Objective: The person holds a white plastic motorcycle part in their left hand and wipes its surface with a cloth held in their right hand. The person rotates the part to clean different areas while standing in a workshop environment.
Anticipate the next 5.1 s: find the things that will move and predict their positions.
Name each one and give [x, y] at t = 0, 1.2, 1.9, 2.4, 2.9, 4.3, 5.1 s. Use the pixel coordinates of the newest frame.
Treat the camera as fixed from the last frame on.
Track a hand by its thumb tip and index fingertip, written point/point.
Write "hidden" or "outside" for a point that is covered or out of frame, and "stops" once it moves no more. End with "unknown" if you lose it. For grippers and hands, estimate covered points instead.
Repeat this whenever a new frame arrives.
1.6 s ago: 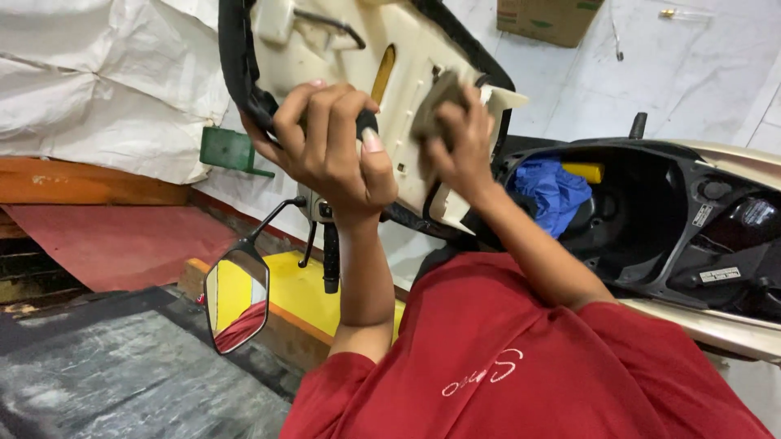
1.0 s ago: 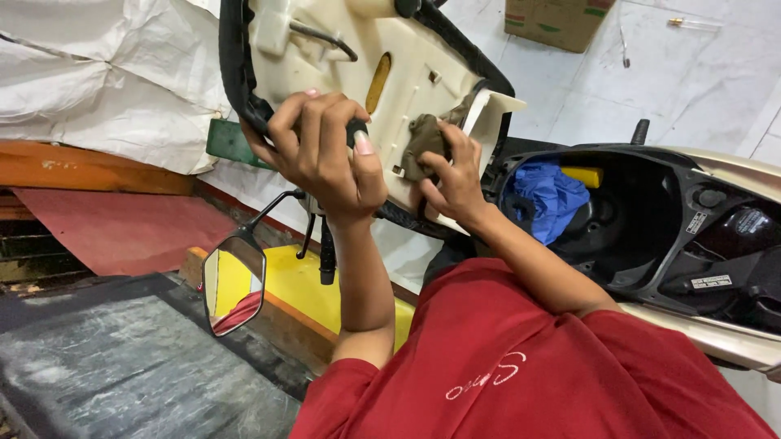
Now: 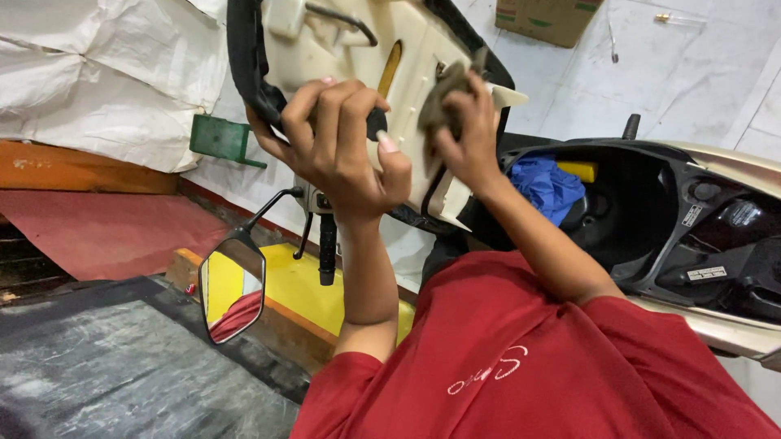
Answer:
olive-brown wiping cloth: [444, 100] [436, 124] [432, 132] [431, 147] [436, 133] stops
left hand: [387, 137]/[378, 113] [379, 132]/[372, 107] [381, 135]/[373, 101] [386, 127]/[375, 102] [368, 117]/[374, 103] [374, 148]/[380, 103] [380, 148]/[381, 100]
right hand: [437, 146]/[441, 119] [435, 160]/[438, 132] [429, 161]/[444, 123] [433, 175]/[441, 142] [433, 169]/[440, 138] [434, 160]/[440, 132] [433, 160]/[444, 131]

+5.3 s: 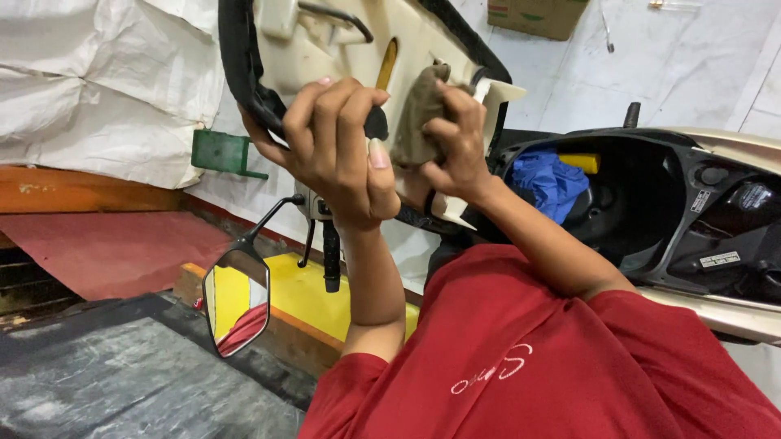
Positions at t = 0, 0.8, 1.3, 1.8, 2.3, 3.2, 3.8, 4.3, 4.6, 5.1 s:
motorcycle seat with white plastic underside: [375, 71] [372, 62] [375, 60] [370, 63] [372, 60] [382, 56] [391, 60] [393, 57] [390, 70] [387, 79]
olive-brown wiping cloth: [421, 115] [427, 99] [420, 96] [407, 104] [413, 93] [427, 97] [443, 114] [439, 117] [438, 110] [432, 118]
left hand: [376, 143]/[379, 95] [369, 140]/[372, 97] [371, 139]/[374, 92] [369, 130]/[370, 91] [374, 134]/[373, 89] [386, 127]/[380, 93] [380, 114]/[378, 111] [388, 110]/[389, 98] [405, 117]/[400, 113] [393, 119]/[391, 120]

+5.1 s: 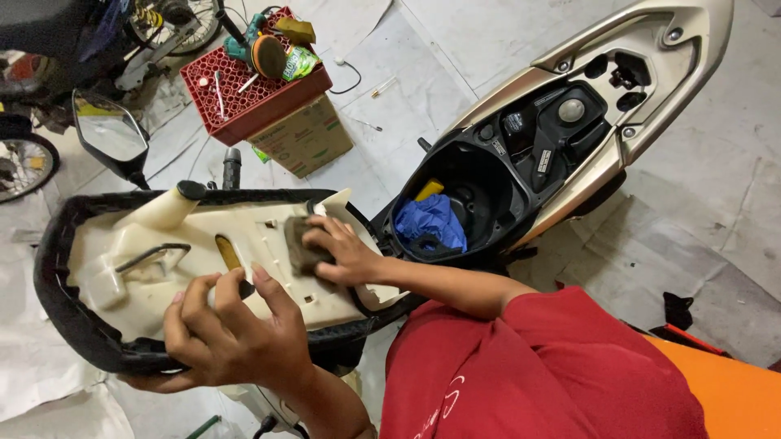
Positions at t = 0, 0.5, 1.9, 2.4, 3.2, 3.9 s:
motorcycle seat with white plastic underside: [216, 268] [216, 266] [228, 249] [226, 263] [242, 245] [250, 233]
olive-brown wiping cloth: [303, 244] [306, 262] [312, 260] [313, 264] [299, 228] [323, 245]
left hand: [245, 284]/[244, 285] [252, 278]/[244, 288] [243, 271]/[247, 286] [240, 280]/[245, 291] [245, 264]/[235, 263] [261, 248]/[235, 248]
right hand: [320, 270]/[307, 242] [323, 288]/[309, 258] [330, 292]/[311, 264] [333, 293]/[316, 266] [321, 254]/[301, 226] [346, 275]/[325, 254]

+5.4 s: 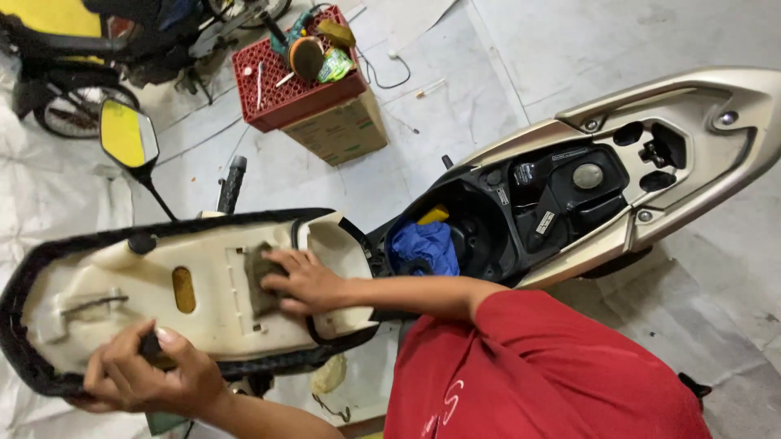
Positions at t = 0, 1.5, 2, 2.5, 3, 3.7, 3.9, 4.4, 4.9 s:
motorcycle seat with white plastic underside: [181, 296] [120, 300] [149, 285] [147, 274] [140, 275] [143, 276] [136, 274] [147, 278] [147, 277]
olive-brown wiping cloth: [261, 279] [253, 261] [258, 258] [257, 254] [256, 275] [246, 261] [257, 253] stops
left hand: [160, 335]/[157, 330] [15, 339]/[44, 318] [31, 317]/[62, 323] [26, 308]/[59, 317] [5, 315]/[42, 317] outside/[47, 325] [8, 325]/[40, 319] [42, 331]/[39, 337] [33, 328]/[47, 332]
right hand: [283, 308]/[265, 286] [256, 293]/[261, 259] [263, 288]/[264, 256] [266, 284]/[265, 253] [268, 296]/[261, 267] [252, 292]/[252, 261] [267, 286]/[261, 258] [275, 291]/[267, 265] [270, 286]/[267, 260]

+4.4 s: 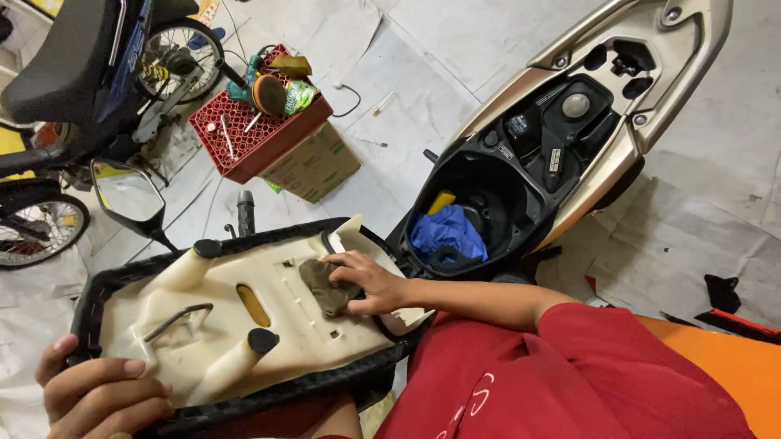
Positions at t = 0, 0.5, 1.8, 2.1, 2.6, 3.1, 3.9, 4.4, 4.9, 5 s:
motorcycle seat with white plastic underside: [246, 316] [251, 311] [242, 300] [246, 295] [253, 290] [253, 287] [252, 279] [252, 280] [258, 281] [259, 281]
olive-brown wiping cloth: [327, 285] [324, 280] [334, 268] [333, 268] [339, 243] [334, 248] [335, 236] [327, 227] [332, 234] [338, 263]
left hand: [166, 400]/[162, 410] [164, 393]/[171, 399] [127, 424]/[175, 379] [119, 431]/[176, 380] [138, 416]/[191, 366] [136, 414]/[190, 364] [140, 404]/[192, 359] [133, 407]/[183, 364] [146, 405]/[198, 360] [151, 409]/[203, 363]
right hand: [350, 307]/[334, 284] [343, 305]/[332, 280] [355, 291]/[338, 266] [355, 288]/[338, 265] [359, 267]/[345, 247] [356, 266]/[341, 248] [355, 258]/[341, 241] [343, 246]/[336, 233] [350, 253]/[339, 236] [360, 275]/[349, 262]

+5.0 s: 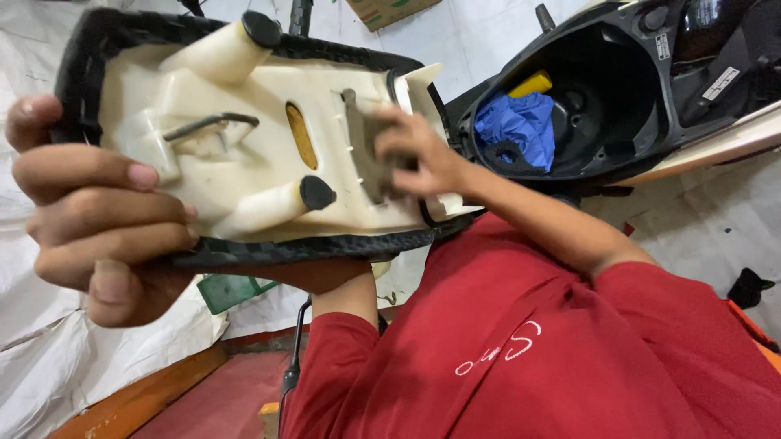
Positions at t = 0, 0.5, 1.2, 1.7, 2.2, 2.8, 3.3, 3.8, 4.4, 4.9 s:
motorcycle seat with white plastic underside: [279, 144] [269, 146] [270, 148] [269, 140] [277, 144] [264, 154] [253, 142] [255, 142] [263, 168] [239, 188]
olive-brown wiping cloth: [370, 149] [364, 137] [371, 109] [366, 99] [368, 95] [365, 103] [362, 126] [349, 170] [339, 193] [325, 174]
left hand: [118, 265]/[193, 225] [108, 264]/[184, 223] [109, 262]/[182, 223] [110, 263]/[185, 225] [122, 270]/[197, 230] [105, 276]/[180, 239] [101, 262]/[182, 224] [88, 257]/[140, 240] [91, 277]/[129, 271] [119, 246]/[124, 273]
right hand: [392, 172]/[383, 152] [389, 159]/[381, 142] [385, 126]/[377, 103] [380, 123]/[374, 99] [384, 115]/[381, 95] [373, 120]/[372, 95] [376, 167]/[370, 141] [364, 192]/[357, 163] [369, 215]/[352, 197] [350, 202]/[335, 174]

